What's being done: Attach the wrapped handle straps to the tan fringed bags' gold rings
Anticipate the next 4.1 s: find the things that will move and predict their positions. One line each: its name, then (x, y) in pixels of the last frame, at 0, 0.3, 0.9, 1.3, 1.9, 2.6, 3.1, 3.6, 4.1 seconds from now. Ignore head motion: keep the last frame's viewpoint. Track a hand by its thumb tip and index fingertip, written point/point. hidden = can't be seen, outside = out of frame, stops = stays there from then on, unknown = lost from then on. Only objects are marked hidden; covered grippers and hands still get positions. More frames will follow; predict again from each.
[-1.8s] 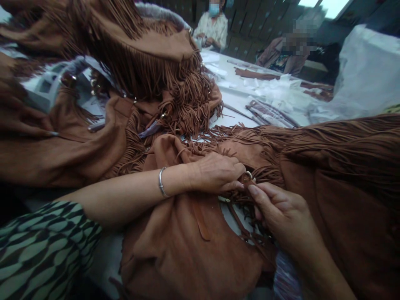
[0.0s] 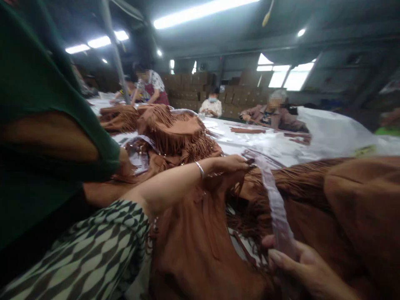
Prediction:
tan fringed suede bag: (197, 233) (208, 235) (209, 236) (207, 252) (211, 229) (214, 255) (211, 244) (213, 240) (211, 239)
plastic-wrapped handle strap: (276, 200) (295, 207) (294, 210) (285, 219) (303, 252) (298, 269) (273, 247) (273, 235) (275, 236)
left hand: (252, 169)/(247, 175) (269, 177)/(260, 177) (296, 266)/(277, 276) (277, 287)/(256, 284) outside/(274, 285) (265, 279)/(261, 252) (260, 250)/(255, 239) (272, 250)/(266, 257) (261, 278)/(269, 271)
right hand: (272, 248)/(270, 249) (288, 234)/(284, 243) (291, 234)/(273, 231) (269, 273)/(257, 244) (353, 258)/(342, 256) (319, 283)/(311, 298) (286, 262)/(279, 261) (272, 260)/(270, 263) (274, 265)/(276, 274)

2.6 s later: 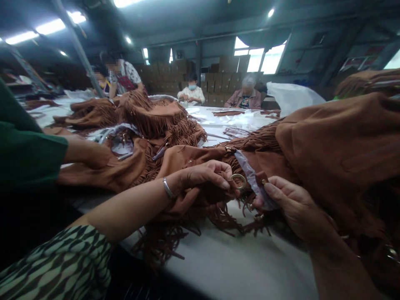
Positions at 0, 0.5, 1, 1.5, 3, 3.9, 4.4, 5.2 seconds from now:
plastic-wrapped handle strap: (253, 182) (239, 177) (240, 171) (242, 171) (240, 171) (242, 172) (240, 172) (237, 172)
left hand: (230, 189)/(229, 179) (228, 177)/(227, 175) (237, 177)/(235, 186) (230, 197)/(238, 193) (233, 199)/(230, 190) (232, 203)/(231, 194) (233, 180)/(239, 188) (231, 184)/(238, 195)
right hand: (264, 183)/(262, 197) (246, 181)/(244, 185) (239, 187)/(239, 191) (241, 188)/(243, 196) (242, 183)/(244, 193) (240, 187)/(242, 192) (239, 190)/(240, 190) (239, 195)/(240, 192)

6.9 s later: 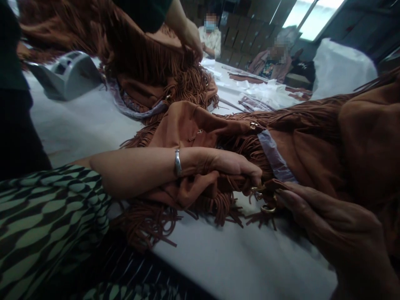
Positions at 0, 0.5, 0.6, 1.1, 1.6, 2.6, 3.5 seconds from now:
plastic-wrapped handle strap: (283, 168) (284, 173) (284, 174) (286, 175) (287, 177) (286, 172) (285, 171)
left hand: (255, 184)/(253, 192) (256, 189)/(244, 187) (258, 189)/(245, 187) (263, 190)/(241, 186) (247, 199)/(245, 194) (282, 196)/(249, 192) (276, 190)/(249, 188)
right hand: (284, 196)/(280, 186) (288, 199)/(271, 194) (289, 198)/(272, 190) (284, 200)/(272, 196) (278, 202)/(269, 194) (282, 199)/(275, 185) (272, 191)/(269, 177)

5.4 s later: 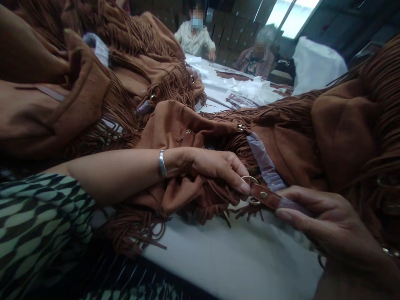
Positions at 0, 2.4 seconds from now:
tan fringed suede bag: (184, 163) (152, 50)
left hand: (250, 197)/(243, 196) outside
right hand: (275, 206)/(274, 210) (323, 183)/(314, 180)

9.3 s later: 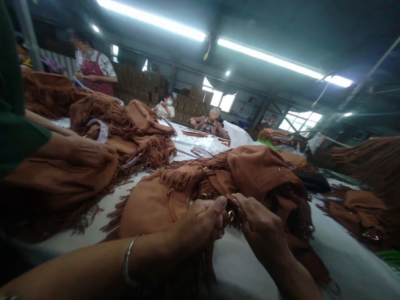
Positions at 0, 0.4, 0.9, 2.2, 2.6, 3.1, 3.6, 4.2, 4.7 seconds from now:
tan fringed suede bag: (166, 212) (166, 212) (166, 212) (176, 195) (168, 212) (169, 208) (166, 215) (168, 218) (166, 219)
plastic-wrapped handle strap: (220, 218) (227, 215) (239, 248) (220, 195) (217, 199) (213, 203) (214, 206) (217, 215) (233, 225)
left hand: (228, 198)/(220, 229) (219, 199)/(209, 215) (210, 193)/(202, 210) (205, 178)/(202, 172) (208, 194)/(202, 189) (210, 200)/(200, 193) (208, 201)/(199, 193) (204, 209)/(204, 191) (204, 199)/(198, 189)
right hand: (243, 208)/(233, 195) (225, 213)/(218, 204) (210, 199)/(207, 210) (219, 183)/(218, 188) (213, 184)/(213, 190) (209, 186)/(208, 193) (210, 185)/(210, 193) (200, 192)/(202, 198) (206, 185)/(206, 193)

